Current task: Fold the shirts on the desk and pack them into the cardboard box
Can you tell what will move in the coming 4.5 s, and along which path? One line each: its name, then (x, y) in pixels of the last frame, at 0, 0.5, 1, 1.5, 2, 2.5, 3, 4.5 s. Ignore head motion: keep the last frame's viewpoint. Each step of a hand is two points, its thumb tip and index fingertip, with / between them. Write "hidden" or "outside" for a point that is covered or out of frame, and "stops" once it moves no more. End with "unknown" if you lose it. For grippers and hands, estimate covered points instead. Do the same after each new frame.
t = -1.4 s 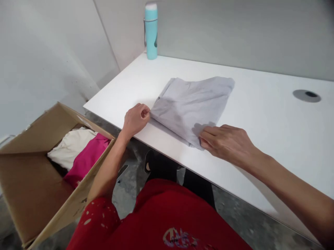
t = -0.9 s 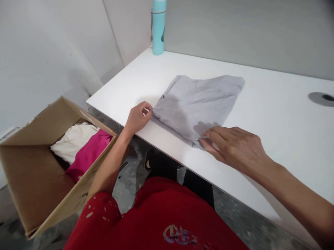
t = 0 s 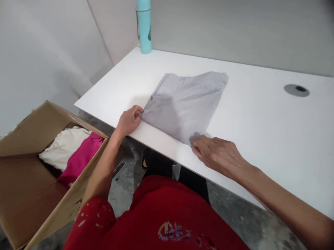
left hand: (138, 118)/(142, 113) (138, 114)/(140, 113) (164, 90)/(161, 91) (158, 90)/(157, 94) (155, 89)/(154, 92) (201, 90)/(204, 84) (182, 67)/(184, 69) (159, 97)/(153, 98)
right hand: (195, 144)/(199, 149) (199, 147)/(194, 147) (190, 126)/(186, 115) (190, 127)/(188, 116) (188, 128)/(186, 115) (187, 129)/(187, 120) (188, 127)/(189, 120) (190, 135)/(186, 129)

